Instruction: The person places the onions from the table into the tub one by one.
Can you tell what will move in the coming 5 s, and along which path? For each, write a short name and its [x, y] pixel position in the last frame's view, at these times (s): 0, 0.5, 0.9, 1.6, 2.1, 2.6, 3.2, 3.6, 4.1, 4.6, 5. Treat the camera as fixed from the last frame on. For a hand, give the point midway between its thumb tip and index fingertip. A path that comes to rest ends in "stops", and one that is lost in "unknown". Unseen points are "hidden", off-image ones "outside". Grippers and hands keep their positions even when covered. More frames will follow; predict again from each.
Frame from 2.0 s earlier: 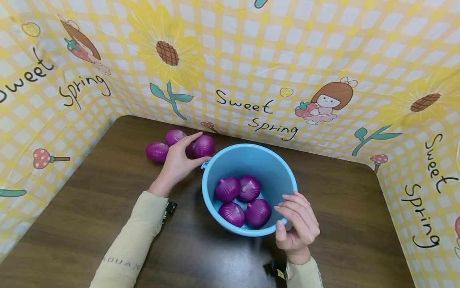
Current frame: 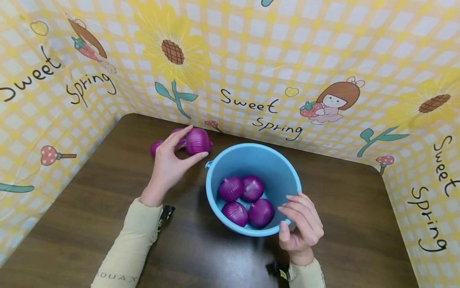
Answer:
purple onion: [198, 142] [200, 139] [205, 139] [216, 142] [223, 150] [227, 156] [233, 164] [238, 172] [243, 180] [249, 207] [249, 207]
left hand: [193, 141] [196, 137] [200, 138] [211, 143] [218, 153] [222, 159] [229, 169] [234, 176] [240, 184] [241, 188] [238, 183]

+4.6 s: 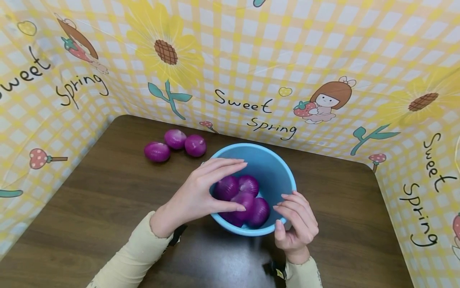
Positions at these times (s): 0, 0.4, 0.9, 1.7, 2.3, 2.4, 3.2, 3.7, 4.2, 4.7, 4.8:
left hand: [237, 188] [233, 183] [225, 175] [205, 153] [198, 144] [197, 142] [194, 137] [193, 139] stops

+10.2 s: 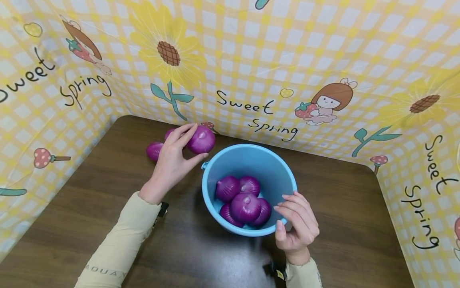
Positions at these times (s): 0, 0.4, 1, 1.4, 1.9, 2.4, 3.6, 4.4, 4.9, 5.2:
purple onion: [202, 140] [203, 137] [208, 138] [213, 139] [218, 142] [226, 147] [248, 158] [258, 171] [249, 185] [249, 185]
left hand: [196, 141] [197, 139] [202, 141] [206, 143] [212, 146] [219, 152] [241, 163] [252, 174] [249, 171] [243, 169]

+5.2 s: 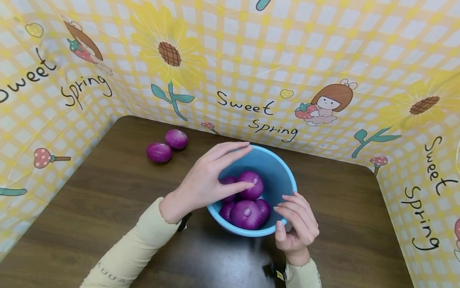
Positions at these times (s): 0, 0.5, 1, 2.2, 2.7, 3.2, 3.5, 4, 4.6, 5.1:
left hand: [243, 169] [235, 164] [225, 160] [194, 147] [176, 138] [160, 131] [152, 128] [150, 132] [152, 139] [155, 144]

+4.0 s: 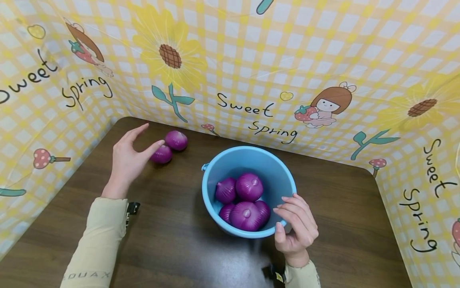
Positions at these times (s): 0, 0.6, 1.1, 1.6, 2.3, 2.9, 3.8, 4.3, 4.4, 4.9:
purple onion: [161, 154] [161, 154] [161, 154] [160, 154] [158, 151] [158, 150] [165, 143] [167, 143] [167, 143] [171, 143]
left hand: [150, 133] [152, 140] [155, 145] [154, 148] [153, 147] [153, 145] [161, 140] [163, 139] stops

